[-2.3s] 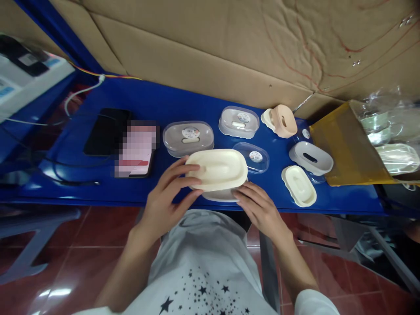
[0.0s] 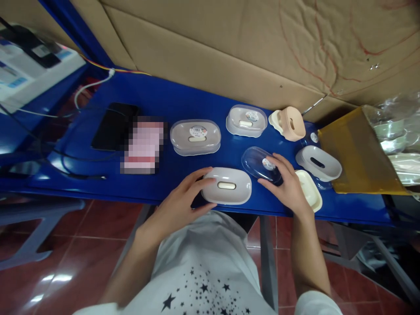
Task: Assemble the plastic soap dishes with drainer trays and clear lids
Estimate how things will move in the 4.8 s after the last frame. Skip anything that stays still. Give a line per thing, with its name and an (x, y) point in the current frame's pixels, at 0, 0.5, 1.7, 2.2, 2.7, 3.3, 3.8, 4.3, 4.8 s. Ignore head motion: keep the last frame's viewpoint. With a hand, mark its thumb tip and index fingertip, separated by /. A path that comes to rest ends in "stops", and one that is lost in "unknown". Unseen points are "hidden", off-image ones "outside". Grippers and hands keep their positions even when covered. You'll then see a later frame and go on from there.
large grey drainer tray: (226, 186) (228, 187) (219, 161) stops
large clear lid with sticker: (261, 164) (228, 184) (219, 159) stops
medium cream soap dish base: (310, 191) (310, 191) (268, 195) (247, 197) hidden hidden hidden hidden hidden
medium grey drainer tray: (319, 163) (319, 163) (319, 163) (267, 188) (257, 189) (253, 189) (252, 191) (250, 197) (252, 192)
peach drainer tray: (293, 123) (293, 123) (293, 123) (293, 123) (293, 123) (293, 123) (286, 154) (266, 180) (272, 158)
left hand: (213, 201)/(217, 180) (218, 203)/(221, 173) (244, 208)/(259, 199) (245, 205)/(253, 187) (242, 204)/(251, 186) (240, 202)/(247, 190) (239, 202)/(247, 182) (239, 203)/(247, 181) (237, 204)/(243, 197)
right hand: (258, 182)/(264, 159) (232, 207)/(228, 182) (292, 197)/(294, 179) (270, 207)/(263, 197) (262, 208)/(252, 197) (287, 171)/(284, 156) (296, 173)/(295, 168) (274, 200)/(274, 189) (299, 140)/(296, 132)

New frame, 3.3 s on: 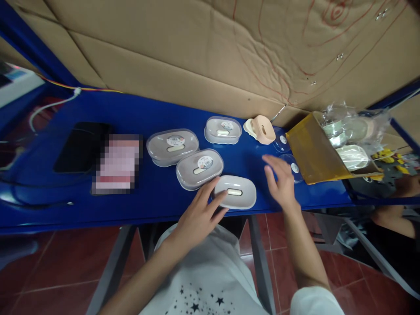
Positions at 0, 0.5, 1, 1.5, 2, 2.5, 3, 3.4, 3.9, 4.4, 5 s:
large grey drainer tray: (199, 170) (199, 170) (199, 170) (199, 170) (199, 170) (199, 170) (199, 170) (199, 170) (196, 154) (188, 153) (188, 153)
large clear lid with sticker: (199, 168) (199, 168) (199, 168) (199, 168) (199, 168) (199, 168) (199, 168) (199, 168) (196, 152) (187, 151) (187, 151)
medium grey drainer tray: (235, 192) (234, 194) (233, 200) (235, 196) (237, 195) (235, 196) (234, 194) (234, 193) (235, 168) (232, 163) (227, 160)
medium clear lid with sticker: (293, 169) (293, 169) (293, 169) (291, 173) (290, 176) (235, 193) (231, 191) (232, 190) (236, 166) (233, 161) (228, 158)
peach drainer tray: (264, 129) (260, 157) (245, 182) (249, 162) (249, 162) (249, 162) (249, 162) (249, 162) (249, 162) (267, 163) (262, 181)
small cream soap dish base: (249, 128) (249, 128) (249, 128) (249, 128) (249, 128) (249, 128) (249, 128) (249, 128) (249, 128) (249, 128) (258, 132)
left hand: (224, 207)/(229, 194) (223, 207)/(227, 186) (223, 208)/(227, 186) (222, 209)/(226, 201) (223, 209)/(228, 199) (223, 209)/(225, 183) (223, 209)/(228, 189) (222, 207)/(228, 190) (208, 186)/(207, 168) (226, 189)/(233, 172) (242, 209)/(249, 194)
right hand: (262, 171)/(258, 159) (270, 172)/(268, 168) (255, 200)/(253, 190) (269, 144)/(267, 137) (285, 183)/(291, 173) (246, 212)/(244, 197) (241, 212)/(239, 198) (241, 210)/(240, 196) (256, 176)/(251, 160) (271, 180)/(271, 171) (264, 143)/(260, 138)

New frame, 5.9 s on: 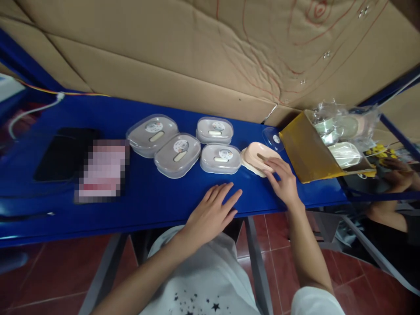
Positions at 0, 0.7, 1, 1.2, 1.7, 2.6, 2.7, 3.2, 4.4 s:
large clear lid with sticker: (177, 154) (177, 154) (177, 154) (177, 154) (177, 154) (177, 154) (177, 154) (180, 148) (202, 150)
medium clear lid with sticker: (221, 157) (221, 157) (221, 157) (221, 157) (221, 157) (221, 157) (221, 157) (216, 156) (236, 149)
peach drainer tray: (262, 157) (255, 178) (255, 179) (255, 179) (255, 179) (253, 178) (257, 172) (257, 142) (257, 142)
small clear lid with sticker: (273, 138) (273, 138) (273, 139) (278, 159) (255, 179) (256, 176) (260, 170) (270, 143) (270, 143)
large clear lid with sticker: (152, 134) (152, 134) (152, 134) (152, 134) (152, 134) (152, 134) (152, 134) (152, 134) (159, 121)
medium clear lid with sticker: (215, 129) (215, 129) (215, 129) (215, 129) (215, 129) (215, 129) (215, 129) (215, 129) (239, 126)
left hand: (235, 208)/(241, 191) (235, 211)/(246, 193) (235, 209)/(244, 189) (235, 208)/(244, 186) (235, 208)/(243, 188) (238, 211)/(240, 193) (238, 211)/(240, 194) (189, 159)/(182, 142) (164, 127)/(163, 114)
right hand: (266, 174)/(264, 163) (264, 185)/(260, 173) (268, 151)/(275, 143) (275, 167)/(283, 161) (263, 194)/(263, 179) (262, 192)/(264, 177) (265, 184)/(268, 169) (224, 171)/(219, 151) (240, 128)/(236, 122)

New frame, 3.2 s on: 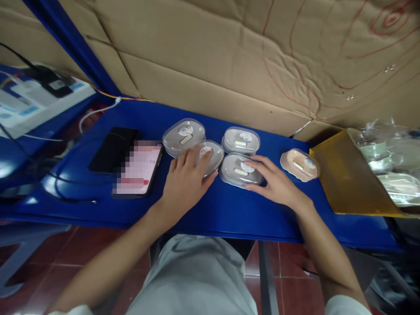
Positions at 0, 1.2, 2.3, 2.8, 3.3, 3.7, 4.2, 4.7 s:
large grey drainer tray: (206, 160) (206, 160) (206, 160) (223, 172) (222, 155) (214, 149) (207, 154) (207, 154)
large clear lid with sticker: (206, 157) (233, 134) stops
medium grey drainer tray: (241, 172) (241, 172) (241, 172) (255, 193) (255, 174) (251, 152) (248, 160) (248, 160)
medium clear lid with sticker: (241, 170) (267, 170) stops
peach drainer tray: (300, 164) (300, 164) (300, 164) (300, 164) (300, 164) (300, 164) (300, 164) (291, 167)
small clear lid with sticker: (301, 163) (301, 163) (301, 163) (301, 163) (301, 163) (301, 163) (300, 164) (302, 154)
large clear lid with sticker: (184, 136) (192, 128) (176, 122) stops
large grey drainer tray: (184, 139) (184, 139) (205, 135) (201, 131) stops
medium clear lid with sticker: (241, 140) (267, 139) (284, 141) stops
medium grey drainer tray: (241, 143) (241, 143) (264, 140) (271, 145) stops
left hand: (213, 169)/(209, 151) (195, 134)/(195, 122) (210, 146)/(213, 138) (226, 191)/(222, 182) (221, 165)/(221, 163) (217, 163)/(219, 153) (230, 173)/(235, 169) (236, 181)/(237, 179)
right hand: (247, 186)/(244, 164) (268, 140)/(263, 134) (260, 146)/(257, 135) (252, 200)/(251, 184) (256, 188)/(248, 178) (249, 166)/(243, 154) (295, 165)/(299, 153) (285, 172)/(286, 164)

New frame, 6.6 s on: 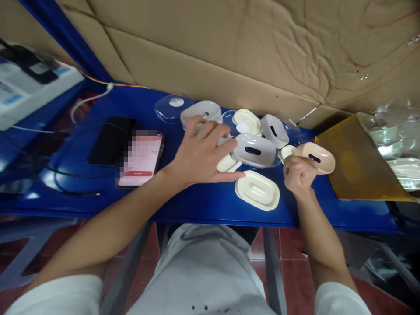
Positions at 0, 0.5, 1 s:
left hand: (244, 173)/(232, 147) (251, 204)/(254, 187) (267, 185)/(255, 178)
right hand: (292, 164)/(283, 177) (242, 202)/(236, 176) (263, 174)/(259, 176)

